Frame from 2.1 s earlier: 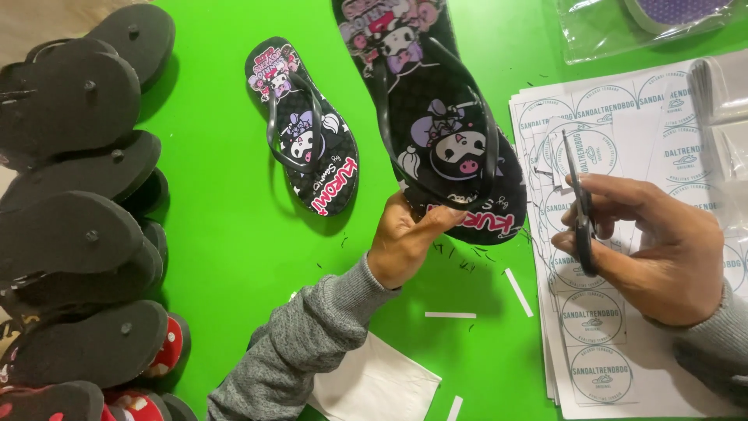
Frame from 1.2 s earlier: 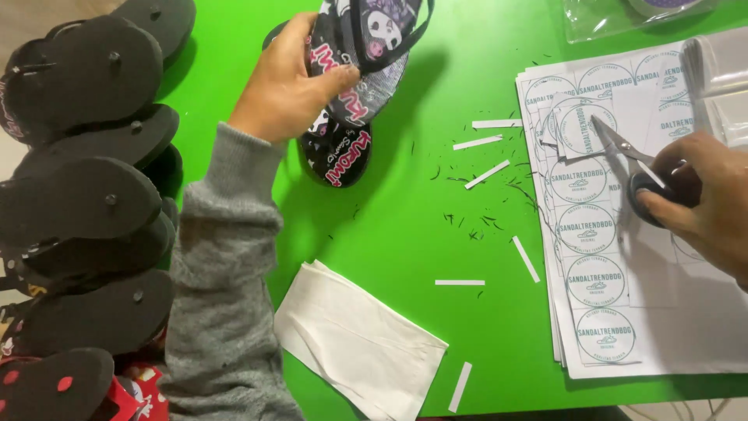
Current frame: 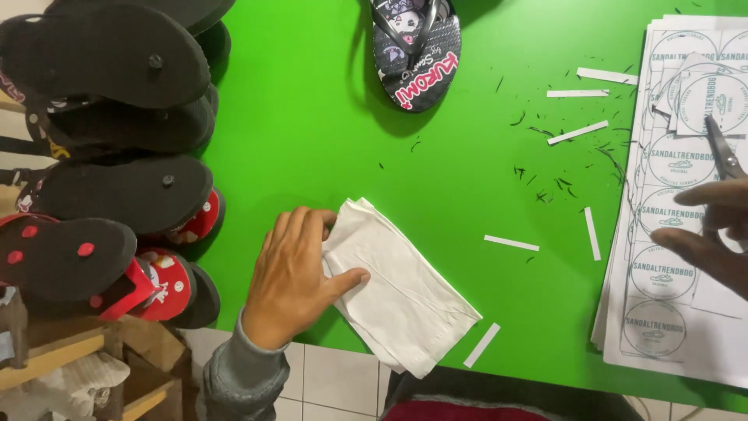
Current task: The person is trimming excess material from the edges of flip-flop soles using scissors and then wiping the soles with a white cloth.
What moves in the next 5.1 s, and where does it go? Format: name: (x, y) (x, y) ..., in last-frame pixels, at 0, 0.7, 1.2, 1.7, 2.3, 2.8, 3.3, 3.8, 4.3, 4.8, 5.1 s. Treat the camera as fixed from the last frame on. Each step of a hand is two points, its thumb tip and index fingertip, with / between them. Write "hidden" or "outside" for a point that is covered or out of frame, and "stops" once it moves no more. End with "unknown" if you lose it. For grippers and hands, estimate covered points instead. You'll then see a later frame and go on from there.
black cartoon-print flip-flop: (413, 44) (413, 44) (413, 44) (413, 44) (387, 11) outside outside (392, 32) (405, 46) (414, 58) (428, 69)
white cloth: (397, 287) (537, 280) (557, 248) outside (493, 110) (434, 248) (376, 2) (493, 179) (525, 162) (551, 55) (545, 65)
left hand: (365, 275)/(331, 230) (415, 270)/(448, 151) (509, 240)/(511, 230) (454, 128)/(430, 76) (391, 68)/(374, 56) (324, 50)/(323, 46) (282, 72)/(283, 58) (390, 112)/(383, 96) (393, 125)/(388, 107) (390, 141)/(389, 129) (404, 153)/(405, 136)
right hand: (662, 243)/(681, 202) (556, 268)/(516, 251) (615, 280)/(568, 168) outside (556, 128)/(499, 105) (480, 251)/(436, 259) (380, 43)/(346, 46) (547, 167)/(497, 172) (579, 164)/(540, 155) (549, 73)/(565, 34) (559, 102)/(560, 65)

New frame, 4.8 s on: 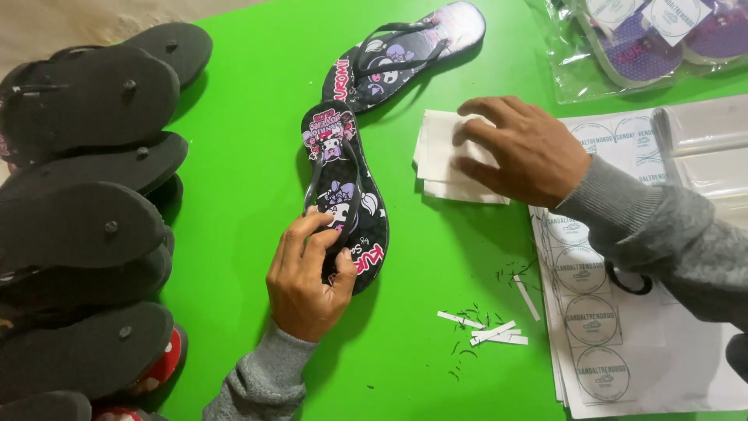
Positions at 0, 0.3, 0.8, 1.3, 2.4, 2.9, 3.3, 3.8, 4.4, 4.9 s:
black cartoon-print flip-flop: (345, 193) (360, 202) (388, 201) (388, 210) (383, 195) (391, 198) (351, 235) (354, 244) (361, 254) (357, 249)
white cloth: (456, 158) (454, 164) (383, 221) (392, 122) (408, 281) (393, 333) (428, 160) (386, 231) (326, 176) (426, 289)
left hand: (341, 249)/(338, 238) (355, 258)/(353, 243) (369, 262)/(376, 239) (372, 262)/(379, 240) (375, 243)/(378, 218) (375, 243)/(376, 222) (319, 225)/(307, 196) (369, 227)/(325, 203) (362, 226)/(328, 214) (352, 231)/(328, 211)
right hand: (459, 169)/(462, 141) (473, 189)/(466, 161) (424, 219)/(386, 207) (423, 136)/(397, 131) (435, 305)/(408, 288) (420, 326)/(393, 325) (453, 162)/(442, 158) (408, 242)/(394, 230) (355, 193)/(339, 180) (473, 301)/(425, 289)

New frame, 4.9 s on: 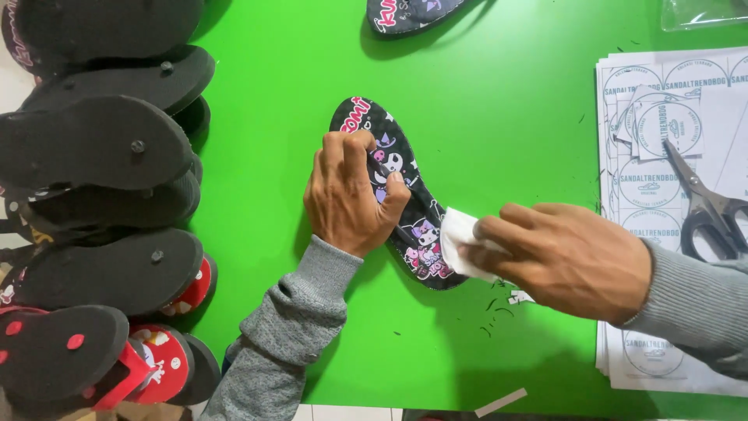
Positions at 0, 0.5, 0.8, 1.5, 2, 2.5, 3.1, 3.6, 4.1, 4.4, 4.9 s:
black cartoon-print flip-flop: (415, 12) (415, 12) (415, 12) (415, 12) (415, 12) (415, 12) outside (462, 72) (487, 113) (461, 137) (475, 104)
black cartoon-print flip-flop: (397, 193) (390, 192) (388, 188) (378, 187) (370, 205) (344, 174) (351, 152) (349, 138) stops
white cloth: (465, 243) (451, 249) (443, 135) (437, 327) (407, 216) (430, 321) outside (502, 124) (423, 175) (454, 139) (455, 148)
left hand: (393, 173)/(369, 148) (378, 176)/(354, 150) (360, 171)/(348, 134) (372, 158)/(335, 108) (356, 162)/(358, 156) (318, 135)/(308, 108) (355, 133)/(310, 92) (374, 144)/(361, 121) (407, 187)/(403, 165) (413, 181)/(400, 157) (407, 166)/(386, 141)
right hand: (517, 261)/(465, 243) (491, 263)/(451, 253) (485, 157)/(453, 140) (458, 305)/(427, 314) (448, 229)/(407, 216) (458, 293)/(429, 309) (500, 2)/outside (501, 121)/(506, 90) (440, 168)/(413, 161) (473, 130)/(451, 120) (486, 141)/(473, 122)

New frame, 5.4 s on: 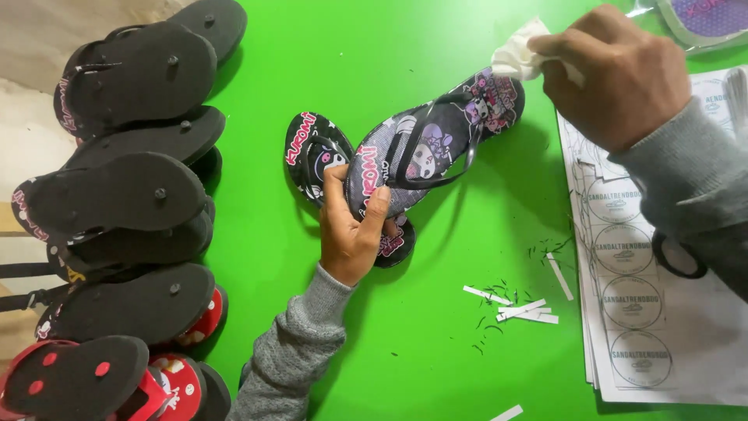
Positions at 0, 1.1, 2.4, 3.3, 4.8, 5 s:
black cartoon-print flip-flop: (432, 143) (411, 109) (463, 143) (465, 173) (314, 86) (307, 87)
white cloth: (520, 51) (451, 141) (425, 155) (536, 111) hidden (407, 31)
left hand: (383, 190)/(366, 182) (406, 202)/(372, 149) (410, 209)/(405, 182) (413, 208)/(414, 211) (272, 165)/(269, 162) (267, 162)/(246, 171)
right hand: (539, 56)/(538, 52) (456, 168)/(442, 151) (465, 159)/(437, 156) (562, 122)/(552, 120) unknown

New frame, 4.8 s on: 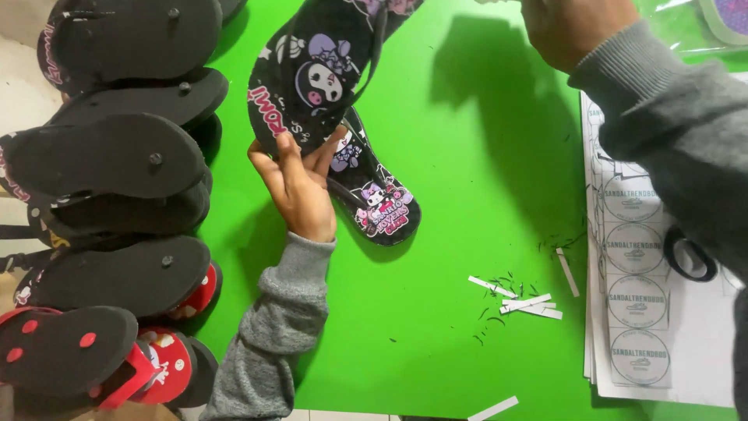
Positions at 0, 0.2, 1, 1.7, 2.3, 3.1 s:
black cartoon-print flip-flop: (333, 58) (324, 60) (393, 96) (403, 101) (431, 75) (456, 142)
white cloth: hidden (430, 9) (518, 58) (474, 231) (516, 160) (485, 248)
left hand: (282, 141)/(279, 138) (277, 138)/(251, 146) (312, 143)/(307, 133) (320, 145)/(313, 136) (342, 55)/(329, 41) (444, 115)/(414, 59)

